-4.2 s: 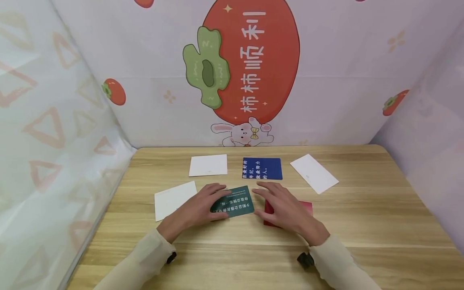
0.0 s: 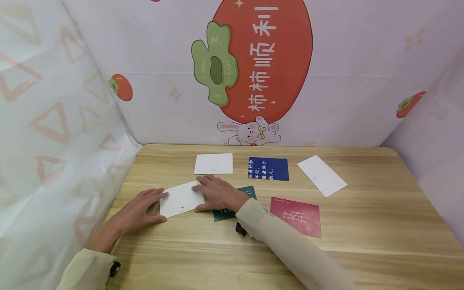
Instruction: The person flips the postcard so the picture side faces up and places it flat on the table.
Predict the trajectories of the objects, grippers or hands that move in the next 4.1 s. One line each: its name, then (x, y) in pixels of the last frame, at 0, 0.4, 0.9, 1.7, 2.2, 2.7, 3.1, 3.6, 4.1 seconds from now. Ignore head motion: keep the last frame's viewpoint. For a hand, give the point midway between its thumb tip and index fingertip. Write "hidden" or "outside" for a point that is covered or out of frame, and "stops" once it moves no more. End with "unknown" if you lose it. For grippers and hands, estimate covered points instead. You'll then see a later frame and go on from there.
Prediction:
dark green postcard with white back: (182, 199) (181, 200) (179, 197) (175, 193) (177, 191) (175, 192) stops
left hand: (166, 208) (165, 209) (162, 206) (158, 202) (157, 198) (151, 203) (153, 195) stops
right hand: (193, 200) (193, 199) (193, 197) (193, 191) (196, 187) (197, 186) (195, 181) (193, 179) (191, 186)

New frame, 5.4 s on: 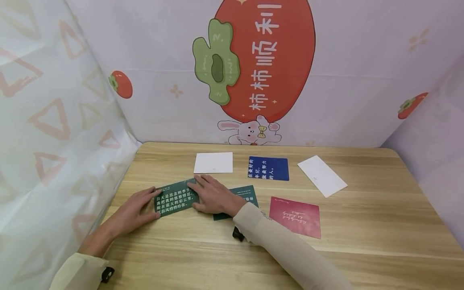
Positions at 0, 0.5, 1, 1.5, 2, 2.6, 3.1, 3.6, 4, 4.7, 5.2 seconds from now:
left hand: (159, 203) (166, 196) (181, 183) (189, 173) (195, 166) (199, 166) (198, 166) (198, 166) (197, 165) (193, 163) (192, 157)
right hand: (189, 194) (194, 190) (206, 181) (215, 173) (221, 168) (226, 167) (226, 166) (225, 164) (226, 165) (227, 163) (229, 157)

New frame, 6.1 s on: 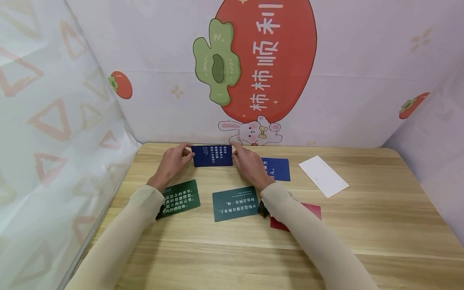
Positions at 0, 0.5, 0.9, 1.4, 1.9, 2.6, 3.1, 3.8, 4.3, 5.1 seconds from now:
left hand: (193, 150) (194, 151) (197, 155) (198, 161) (198, 165) (200, 167) (221, 168) (259, 173) (275, 173) (298, 172)
right hand: (231, 148) (230, 153) (231, 154) (230, 160) (229, 163) (232, 167) (251, 173) (294, 178) (311, 180) (333, 185)

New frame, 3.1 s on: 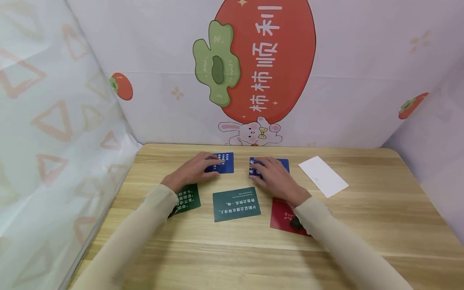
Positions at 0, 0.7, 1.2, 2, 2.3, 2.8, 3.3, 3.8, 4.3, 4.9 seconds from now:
left hand: (221, 169) (259, 173) (275, 174) (297, 172) (302, 168) (308, 166) stops
right hand: (251, 173) (294, 179) (310, 180) (333, 185) (337, 185) (338, 186) (336, 185) (335, 184) stops

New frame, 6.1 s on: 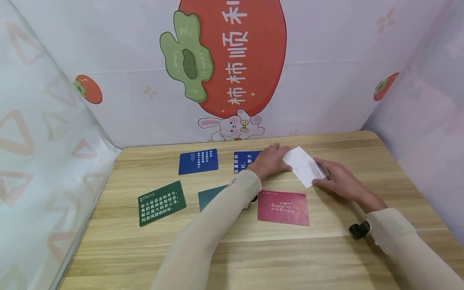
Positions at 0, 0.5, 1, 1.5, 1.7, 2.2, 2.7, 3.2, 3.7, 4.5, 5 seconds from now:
postcard with white back: (304, 167) (303, 166) (304, 166) (304, 166) (304, 165) (304, 165) (304, 166) (304, 165) (304, 165) (305, 161) (307, 156)
left hand: (292, 158) (292, 158) (293, 158) (293, 159) (293, 158) (294, 159) (293, 159) (290, 158) (289, 156) (288, 153) (287, 149)
right hand: (314, 170) (312, 170) (310, 171) (311, 169) (311, 169) (311, 169) (312, 173) (315, 172) (318, 171) (324, 169) (327, 164)

